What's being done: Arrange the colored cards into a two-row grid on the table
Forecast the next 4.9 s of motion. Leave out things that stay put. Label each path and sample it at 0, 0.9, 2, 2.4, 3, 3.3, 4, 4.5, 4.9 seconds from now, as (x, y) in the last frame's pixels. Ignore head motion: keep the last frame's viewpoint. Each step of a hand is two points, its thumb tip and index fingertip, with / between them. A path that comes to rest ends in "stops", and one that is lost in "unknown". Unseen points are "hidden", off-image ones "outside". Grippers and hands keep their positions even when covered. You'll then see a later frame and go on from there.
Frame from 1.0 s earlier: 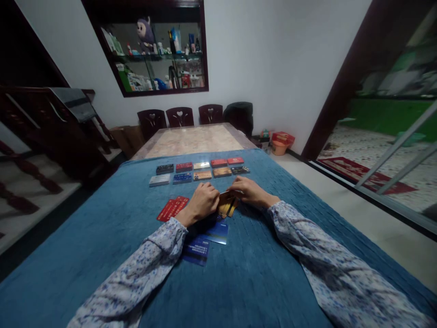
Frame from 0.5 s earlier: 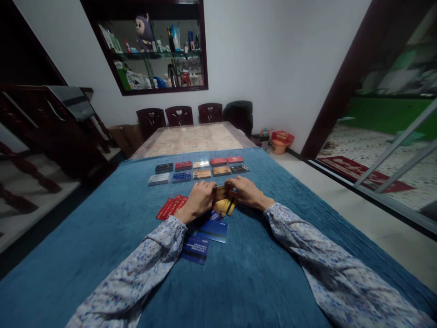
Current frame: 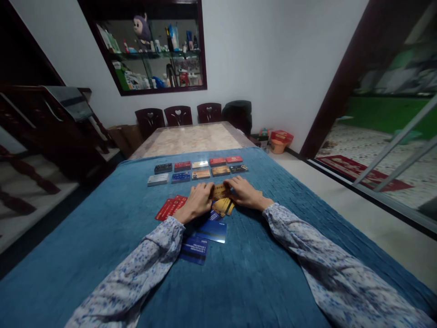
small stack of gold cards: (219, 191) (219, 192) (219, 173) stops
left hand: (209, 198)/(214, 190) (211, 199)/(213, 191) (213, 181)/(213, 176) (215, 176)/(215, 172) (214, 177)/(214, 173) (213, 177)/(214, 175) (213, 177)/(213, 173) (212, 177)/(212, 172) (208, 184)/(211, 178)
right hand: (230, 195)/(223, 184) (228, 197)/(224, 185) (229, 176)/(227, 174) (230, 173)/(227, 171) (228, 173)/(227, 171) (229, 173)/(227, 171) (229, 173)/(225, 169) (229, 171)/(225, 166) (228, 173)/(225, 173)

